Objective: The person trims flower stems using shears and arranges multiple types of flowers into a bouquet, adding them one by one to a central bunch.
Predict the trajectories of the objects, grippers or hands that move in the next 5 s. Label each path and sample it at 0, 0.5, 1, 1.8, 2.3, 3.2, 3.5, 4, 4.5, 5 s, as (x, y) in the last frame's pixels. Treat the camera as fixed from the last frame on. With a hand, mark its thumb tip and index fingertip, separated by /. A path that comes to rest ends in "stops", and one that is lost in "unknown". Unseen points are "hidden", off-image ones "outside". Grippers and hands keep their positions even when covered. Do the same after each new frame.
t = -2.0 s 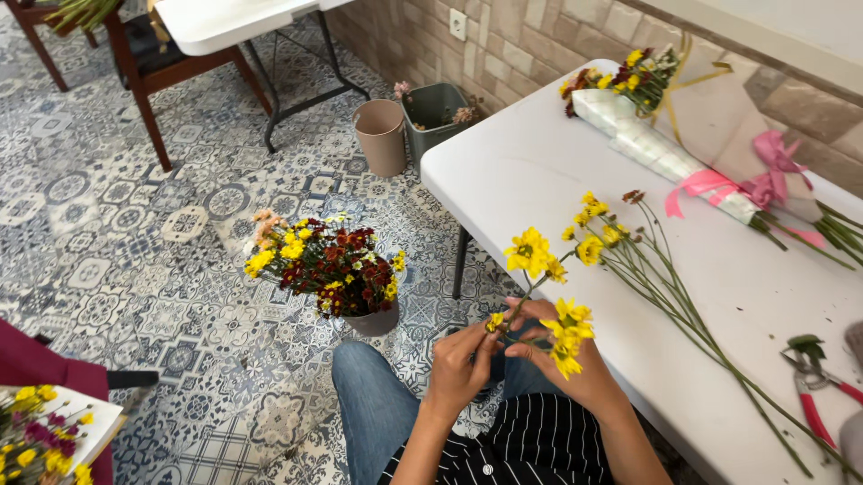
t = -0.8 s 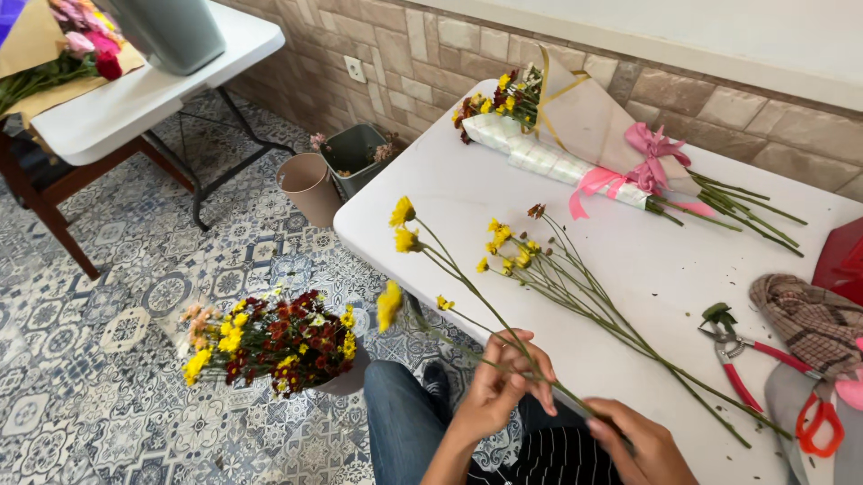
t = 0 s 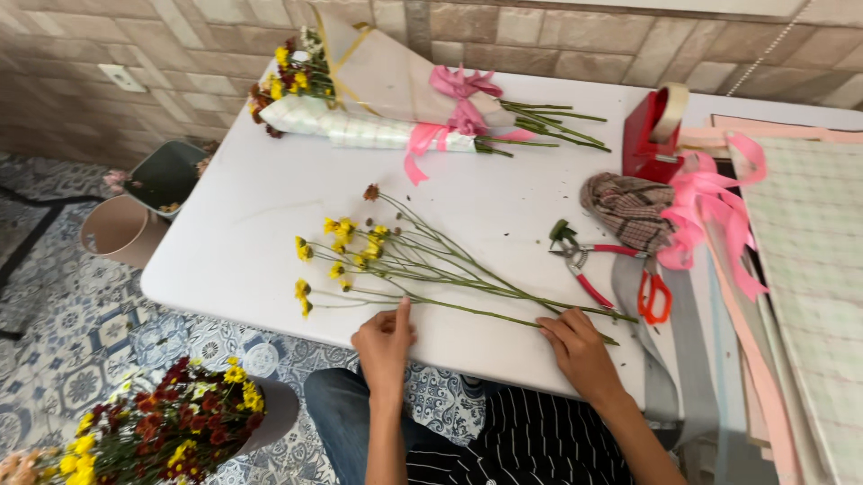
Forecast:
yellow chrysanthemum stem: (421, 300) (448, 311) (453, 307) (453, 306) (450, 308) (447, 307) stops
checked cloth: (628, 207) (628, 207) (628, 193) (552, 339) (683, 278) (600, 207) stops
red-handled pruning shears: (588, 261) (588, 261) (588, 261) (588, 261) (588, 261) (588, 261) (593, 257) (671, 360) (639, 383) (641, 378)
left hand: (409, 302)/(412, 320) (465, 316)/(469, 313) (470, 311)/(474, 307) (464, 310)/(473, 306) stops
right hand: (543, 331)/(537, 318) (562, 328)/(560, 320) (640, 212)/(646, 194) (576, 361)/(559, 316) (674, 304)/(660, 252) (586, 309)/(600, 250) (588, 289)/(606, 239) (670, 383)/(651, 375) (637, 396)/(622, 367) (641, 393)/(633, 389)

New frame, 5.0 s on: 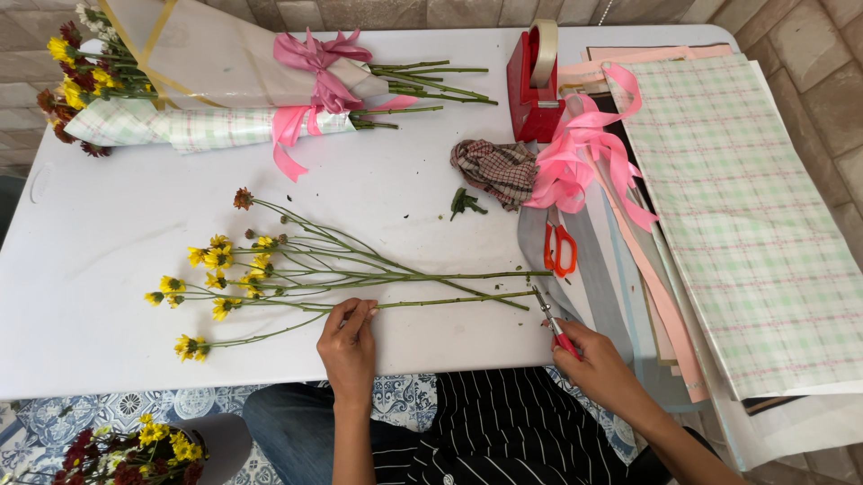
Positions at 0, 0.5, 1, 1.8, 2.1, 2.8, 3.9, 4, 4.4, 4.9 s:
yellow chrysanthemum stem: (351, 307) (350, 308) (358, 315) (343, 329) (348, 323) (245, 369) hidden hidden hidden hidden
bunch of flower stems: (360, 268) (360, 268) (360, 268) (360, 268) (360, 268) (360, 268) (318, 251) (315, 243) (323, 250) (317, 261)
red-handled pruning shears: (557, 331) (562, 334) (488, 219) (437, 208) (444, 200) stops
left hand: (367, 308)/(372, 304) (369, 308)/(374, 305) (375, 315)/(380, 306) (373, 338)/(383, 333) (379, 333)/(384, 326) (228, 444)/(194, 437) (192, 457)/(194, 444) (192, 461)/(193, 448) (179, 454)/(186, 439) (197, 421)/(197, 404)
right hand: (558, 349)/(551, 346) (562, 346)/(553, 324) (484, 244)/(493, 191) (427, 233)/(435, 183) (362, 265)/(350, 260) (247, 381)/(206, 353) (325, 238)/(308, 214) (326, 236)/(316, 208) (327, 239)/(321, 210) (324, 254)/(317, 222)

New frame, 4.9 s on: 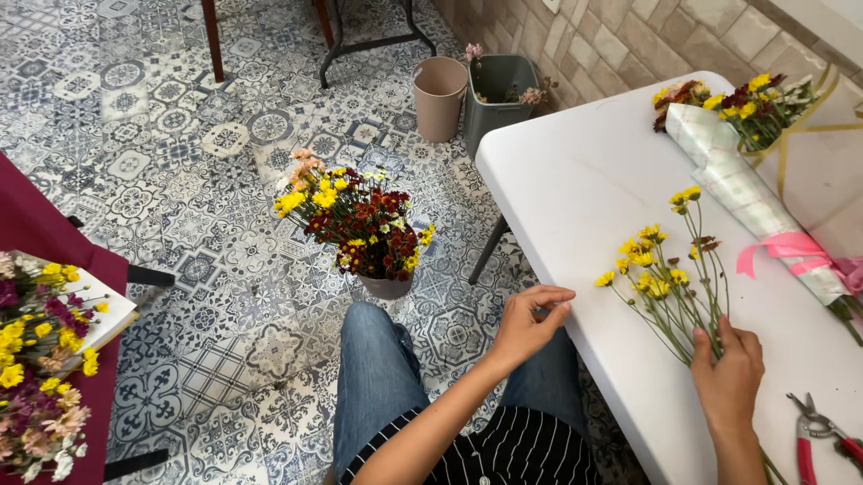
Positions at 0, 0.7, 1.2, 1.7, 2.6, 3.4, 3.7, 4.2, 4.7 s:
bunch of flower stems: (694, 330) (705, 344) (697, 336) (702, 335) (650, 329) hidden hidden hidden hidden
left hand: (567, 305)/(575, 297) (593, 317)/(600, 309) (603, 318)/(614, 312) (618, 332)/(622, 303) (412, 290)/(413, 272) (356, 283)/(347, 280) (360, 274)/(343, 274) (358, 272)/(358, 270) (354, 266)/(350, 268)
right hand: (700, 333)/(725, 315) (711, 340)/(739, 320) (703, 340)/(730, 322) (701, 343)/(727, 322) (444, 283)/(442, 274) (359, 282)/(359, 276) (366, 285)/(367, 279) (365, 274)/(372, 265) (372, 268)/(370, 263)

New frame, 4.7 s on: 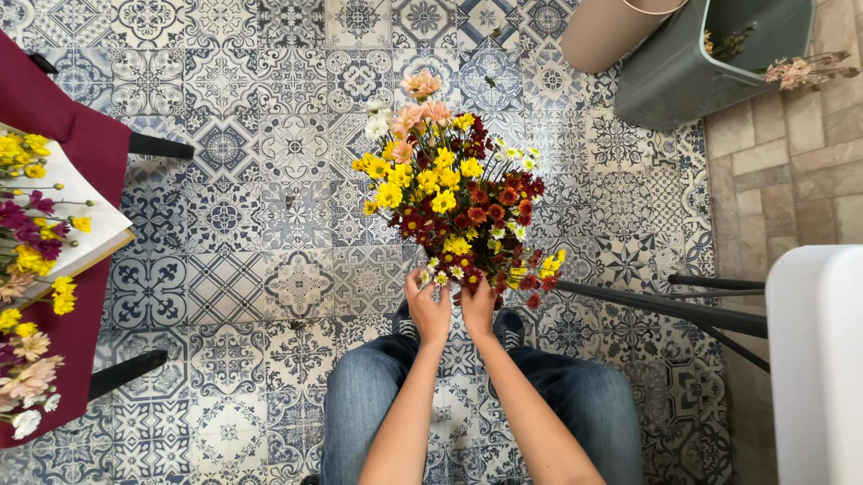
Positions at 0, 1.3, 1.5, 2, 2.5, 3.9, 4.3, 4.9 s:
dark red chrysanthemum stem: hidden (482, 256) (487, 257) (498, 269) (492, 273) (463, 260) (481, 284) outside
white chrysanthemum stem: (442, 273) (481, 286) (493, 286) (512, 292) (500, 301) (491, 285) (515, 307) outside
left hand: (448, 284)/(441, 283) (453, 281)/(453, 277) (444, 274)/(445, 275) (429, 270)/(433, 271) (457, 293)/(430, 272) (443, 286)/(450, 265) (468, 298)/(483, 270) outside
right hand: (466, 281)/(464, 271) (485, 272)/(482, 263) (489, 264)/(486, 263) (511, 269)/(509, 273) (502, 272)/(495, 273) (483, 284)/(480, 259) (496, 281)/(495, 260) (582, 427)/(581, 393)

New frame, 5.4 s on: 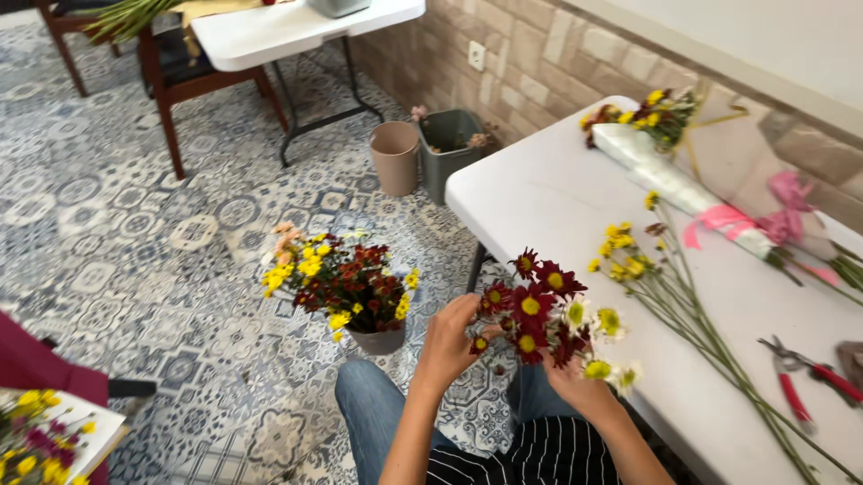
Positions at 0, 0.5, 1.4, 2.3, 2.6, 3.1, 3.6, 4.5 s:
dark red chrysanthemum stem: (519, 321) (587, 313) (644, 311) (619, 302) (611, 286) (626, 243) (686, 286) (716, 371)
white chrysanthemum stem: (593, 350) (687, 327) (792, 375) (811, 355) (803, 354) (739, 366) (756, 356) hidden
left hand: (501, 323)/(497, 308) (580, 334)/(582, 329) (659, 332)/(634, 320) (637, 316)/(613, 298) (625, 301)/(606, 293) (645, 268)/(631, 256) (719, 295)/(705, 296) (795, 392)/(790, 376)
right hand: (531, 378)/(525, 358) (678, 385)/(672, 379) (808, 417)/(785, 403) (817, 360)/(799, 351) (804, 363)/(788, 361) (740, 365)/(737, 356) (746, 412)/(735, 378) outside

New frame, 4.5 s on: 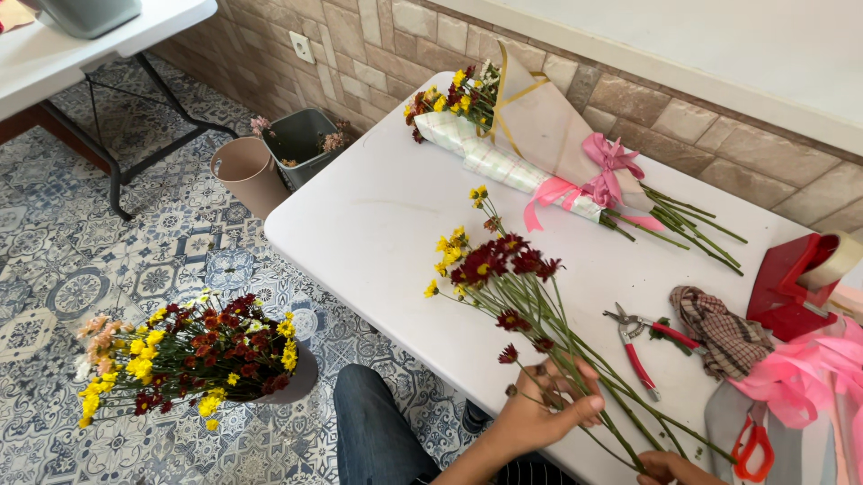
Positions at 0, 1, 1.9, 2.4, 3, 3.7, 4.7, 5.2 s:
bunch of flower stems: (560, 337) (562, 331) (565, 334) (565, 335) (578, 336) (587, 341) (575, 343) (562, 342)
red-handled pruning shears: (639, 335) (639, 335) (637, 335) (753, 342) outside outside outside (663, 347)
dark red chrysanthemum stem: (560, 361) (527, 329) (533, 333) (531, 332) (536, 334) (542, 336) (534, 335) (527, 338)
left hand: (600, 399)/(596, 379) (634, 407)/(642, 380) (626, 384)/(629, 381) (628, 386)/(630, 386) (635, 382)/(641, 386) (633, 380)/(642, 392) (618, 379)/(631, 389) (628, 399)/(628, 398)
right hand: outside/(637, 455) (649, 410)/(642, 403) (635, 374)/(645, 315) (730, 347)/(741, 315) outside/(689, 484) outside/(690, 475) outside/(701, 483) (645, 365)/(674, 335)

